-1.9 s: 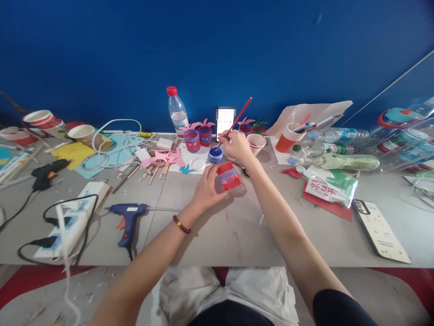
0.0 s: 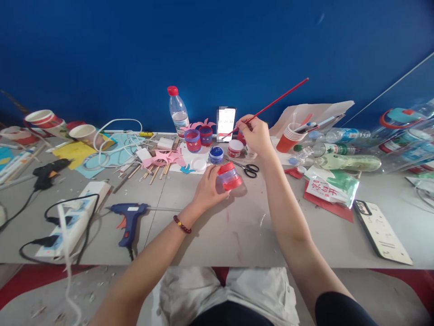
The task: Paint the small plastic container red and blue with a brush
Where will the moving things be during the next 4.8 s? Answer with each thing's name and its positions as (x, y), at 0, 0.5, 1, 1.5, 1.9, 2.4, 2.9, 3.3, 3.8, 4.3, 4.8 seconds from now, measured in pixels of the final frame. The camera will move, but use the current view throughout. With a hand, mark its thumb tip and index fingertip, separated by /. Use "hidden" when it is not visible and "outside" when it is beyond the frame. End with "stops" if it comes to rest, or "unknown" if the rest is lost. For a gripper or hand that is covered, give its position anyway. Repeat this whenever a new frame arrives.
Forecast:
long red paintbrush: (261, 112) (237, 124) (234, 126) (238, 122) (237, 124) (253, 114) (288, 125) (286, 163) (287, 171) (287, 174) (289, 180)
right hand: (237, 123)/(235, 128) (222, 139)/(222, 144) (221, 141)/(220, 146) (221, 139)/(220, 145) (221, 139)/(220, 144) (229, 129)/(230, 135) (266, 121)/(261, 134) (284, 156)/(276, 165) (280, 166)/(274, 170) (272, 170)/(271, 175) (262, 178)/(262, 182)

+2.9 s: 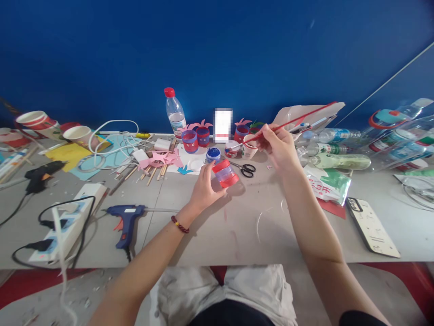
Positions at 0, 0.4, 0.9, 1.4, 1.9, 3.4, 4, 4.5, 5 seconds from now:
small red and blue plastic container: (225, 174) (225, 174) (227, 175) (228, 179) stops
long red paintbrush: (281, 126) (280, 163) (282, 170) (281, 173) (284, 179) (283, 172) (280, 170) (285, 169) (284, 174)
left hand: (224, 188)/(217, 162) (225, 187)/(217, 164) (229, 189)/(219, 165) (232, 192)/(223, 165) (232, 192)/(223, 165) (232, 193)/(224, 167) stops
right hand: (261, 122)/(257, 135) (279, 155)/(271, 165) (275, 165)/(270, 170) (267, 170)/(266, 174) (258, 177)/(258, 181) (266, 171)/(266, 175) (269, 168)/(268, 173) (271, 167)/(270, 172) (267, 173)/(266, 177)

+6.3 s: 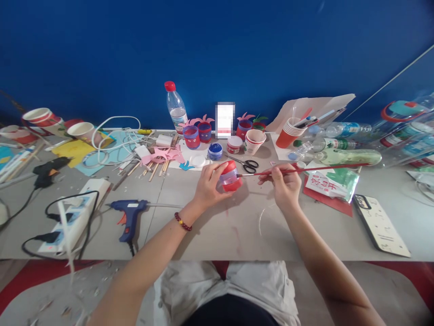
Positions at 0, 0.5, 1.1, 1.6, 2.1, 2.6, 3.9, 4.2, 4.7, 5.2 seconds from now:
left hand: (237, 190)/(227, 163) (237, 191)/(226, 164) (237, 189)/(226, 163) (238, 192)/(226, 164) (236, 189)/(225, 163) (238, 191)/(227, 163) (227, 189)/(225, 164) stops
right hand: (273, 167)/(273, 171) (262, 173)/(260, 177) (269, 170)/(267, 174) (257, 176)/(255, 180) (272, 167)/(270, 172) (265, 171)/(264, 176) (263, 172)/(260, 176) (270, 167)/(267, 173) (267, 170)/(264, 175) (272, 167)/(269, 172)

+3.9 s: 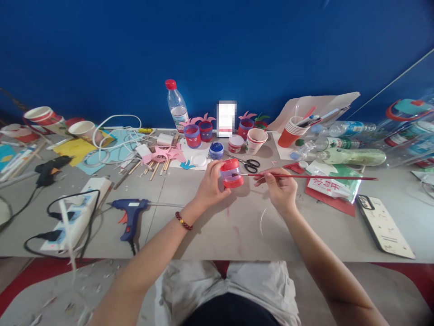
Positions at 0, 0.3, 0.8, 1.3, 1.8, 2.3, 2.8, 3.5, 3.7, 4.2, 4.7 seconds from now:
long red paintbrush: (296, 176) (306, 173) (297, 175) (306, 173) (307, 194) (303, 196) (311, 180) (302, 199) (298, 194) (313, 187) (298, 207)
right hand: (265, 171)/(262, 176) (272, 167)/(269, 172) (270, 170)/(266, 175) (275, 166)/(272, 172) (263, 179)/(260, 182) (258, 184)/(255, 186) (270, 171)/(267, 174) (257, 186)/(252, 188) (255, 184)/(252, 186) (269, 174)/(264, 177) (254, 188)/(248, 190)

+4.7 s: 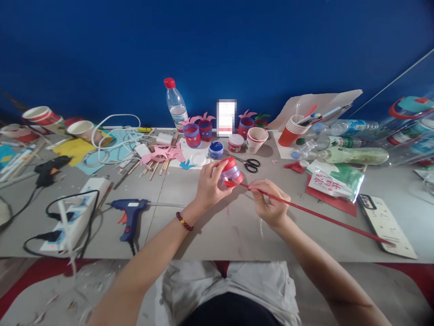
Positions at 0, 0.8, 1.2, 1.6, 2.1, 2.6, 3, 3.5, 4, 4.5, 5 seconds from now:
small red and blue plastic container: (232, 173) (231, 171) (237, 175) (241, 178) (238, 177) (232, 172) stops
long red paintbrush: (298, 207) (311, 197) (280, 187) (273, 185) (273, 184) (312, 208) (304, 221) (299, 212) (314, 201) (297, 224) (314, 205)
left hand: (231, 184)/(228, 162) (228, 183)/(225, 161) (236, 188)/(226, 160) (239, 193)/(234, 163) (237, 191)/(232, 163) (237, 188)/(224, 161) (235, 186)/(230, 166) stops
right hand: (254, 189)/(248, 190) (266, 178)/(260, 181) (258, 180)/(261, 169) (246, 198)/(257, 165) (250, 187)/(256, 164) (272, 182)/(261, 181) (260, 191)/(251, 191) (257, 193)/(246, 192) (271, 180)/(260, 182) (254, 197)/(244, 197) (268, 183)/(256, 185)

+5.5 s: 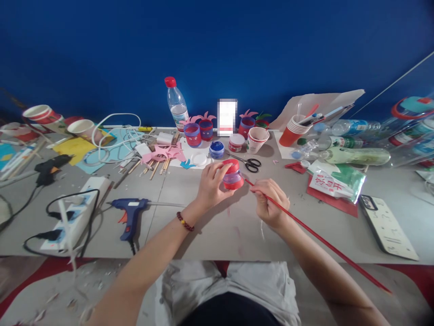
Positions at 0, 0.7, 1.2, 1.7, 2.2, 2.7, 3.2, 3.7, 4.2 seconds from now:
long red paintbrush: (300, 223) (310, 211) (302, 220) (290, 225) (304, 214) (297, 227) (297, 222) (299, 226) (287, 243)
right hand: (258, 192)/(248, 192) (265, 186)/(254, 188) (260, 189)/(251, 190) (250, 197)/(240, 195) (259, 188)/(249, 189) (257, 192)/(248, 192) (255, 195)/(244, 194) (258, 190)/(250, 190) (248, 199)/(241, 199)

